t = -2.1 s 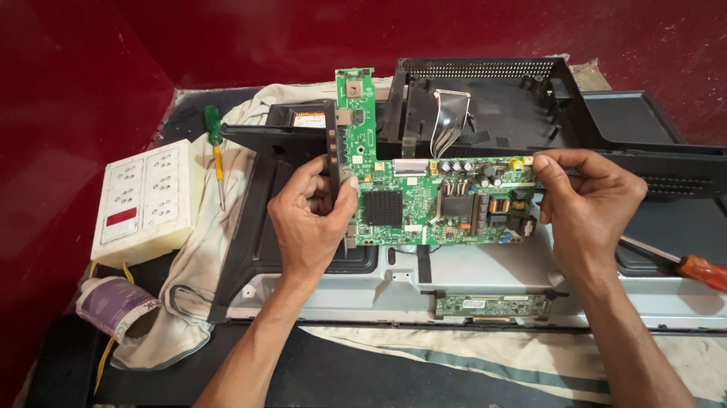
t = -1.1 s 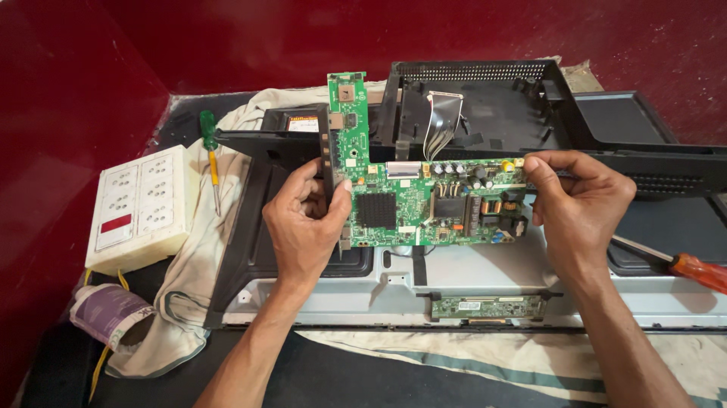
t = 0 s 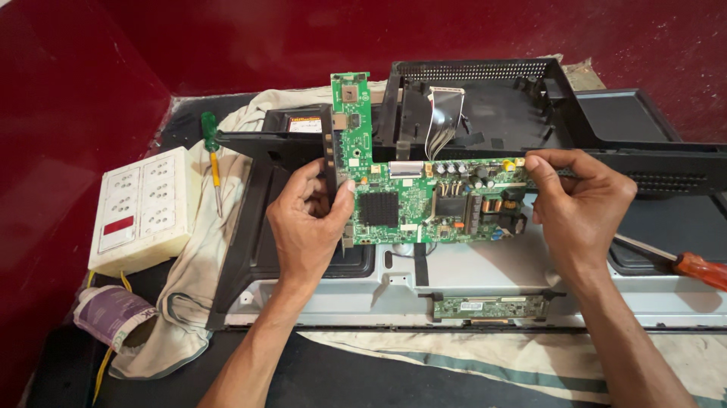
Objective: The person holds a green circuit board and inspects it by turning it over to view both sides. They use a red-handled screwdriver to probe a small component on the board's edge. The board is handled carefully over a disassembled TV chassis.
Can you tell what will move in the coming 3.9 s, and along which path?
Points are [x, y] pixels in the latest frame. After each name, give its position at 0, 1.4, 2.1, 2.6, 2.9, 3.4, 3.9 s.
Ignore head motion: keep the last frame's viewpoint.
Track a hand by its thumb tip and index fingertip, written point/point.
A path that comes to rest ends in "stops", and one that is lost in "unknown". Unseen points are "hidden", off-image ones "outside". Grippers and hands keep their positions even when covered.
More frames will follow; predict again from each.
right hand: [532, 157]/[530, 157] [545, 154]/[540, 158] [543, 151]/[542, 151] stops

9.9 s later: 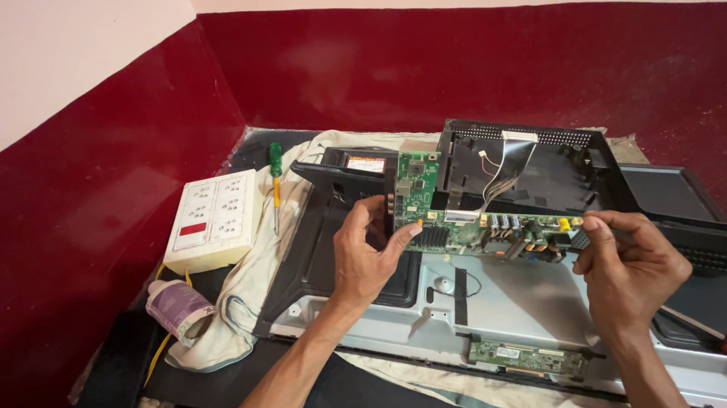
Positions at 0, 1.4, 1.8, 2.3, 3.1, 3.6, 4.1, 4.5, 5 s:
green L-shaped circuit board: [466, 230] [459, 228] [452, 236] [441, 249] stops
left hand: [417, 225]/[392, 202] [409, 227]/[383, 205] [393, 242]/[348, 201] [369, 257]/[356, 240] [377, 257]/[365, 247] [373, 254]/[366, 242] [372, 247]/[363, 239] stops
right hand: [588, 216]/[587, 220] [582, 221]/[577, 226] [578, 231]/[574, 233] [564, 238]/[559, 246] [565, 239]/[560, 244] stops

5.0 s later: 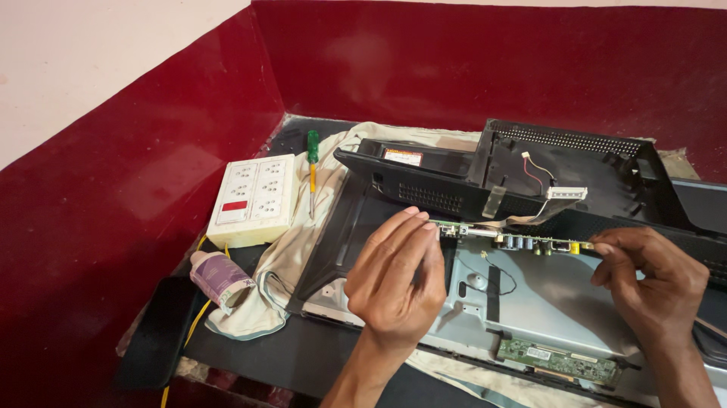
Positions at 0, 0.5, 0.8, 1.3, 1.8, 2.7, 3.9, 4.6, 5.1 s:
green L-shaped circuit board: [488, 236] [488, 236] [488, 236] [488, 235] [488, 235] [487, 236] [486, 233] [496, 248] [562, 294]
right hand: [607, 241]/[601, 244] [608, 243]/[600, 248] [608, 241]/[601, 246] [607, 242]/[601, 245] [606, 240]/[601, 245] [606, 239]/[600, 243] [605, 239]/[598, 245] [618, 237]/[615, 249] [688, 158]/[681, 151]

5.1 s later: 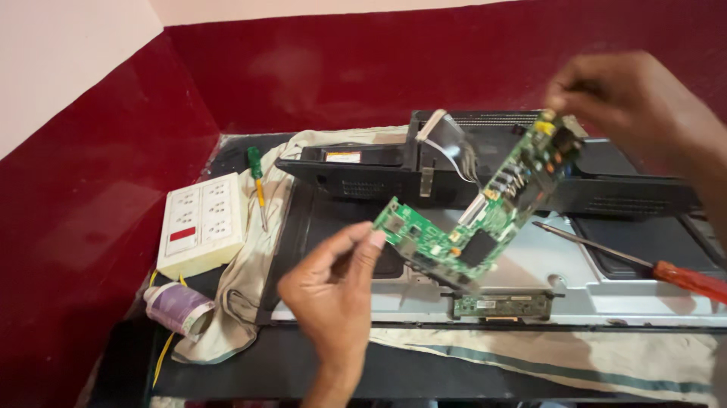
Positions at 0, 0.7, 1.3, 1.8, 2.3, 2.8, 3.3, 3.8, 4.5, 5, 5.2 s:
green L-shaped circuit board: [488, 222] [490, 176] [500, 166] [518, 169] [519, 172] [513, 173] [511, 167] [508, 171] [505, 160] [510, 159] [511, 157]
left hand: [376, 237]/[365, 225] [447, 254]/[425, 235] [483, 256]/[453, 233] [500, 246]/[466, 216] [469, 256]/[460, 239] [471, 270]/[461, 249] [470, 261]/[466, 245] [464, 260]/[463, 248] [509, 266]/[503, 251] [518, 269]/[514, 253] [513, 261]/[514, 251]
right hand: [555, 105]/[551, 101] [412, 129]/[414, 128] [562, 87]/[565, 62] [561, 261]/[580, 246] [535, 257]/[544, 247] [515, 263]/[522, 257] [517, 255]/[524, 247] [513, 262]/[536, 243] [556, 240]/[563, 215] [557, 238]/[570, 216] [560, 236]/[571, 218]

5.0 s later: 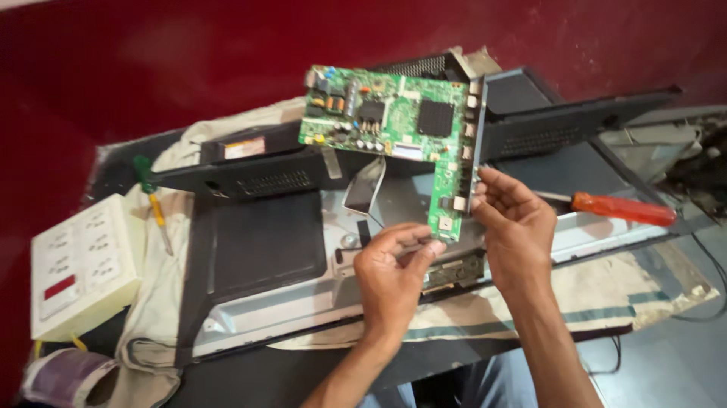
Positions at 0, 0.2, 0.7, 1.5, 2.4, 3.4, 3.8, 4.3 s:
green L-shaped circuit board: [409, 125] [411, 122] [418, 115] [425, 119] [431, 120] [406, 119] stops
left hand: [436, 245]/[430, 229] [432, 236]/[432, 224] [425, 218]/[429, 208] [435, 223]/[439, 210] [463, 217]/[463, 202] [456, 193]/[478, 168] [451, 198]/[474, 172] [450, 198]/[474, 171]
right hand: [473, 200]/[481, 173] [474, 197]/[483, 176] [477, 209]/[486, 192] [465, 225]/[468, 214] [497, 217]/[501, 211] [492, 185]/[494, 178] [488, 186]/[491, 182] [488, 185]/[489, 181]

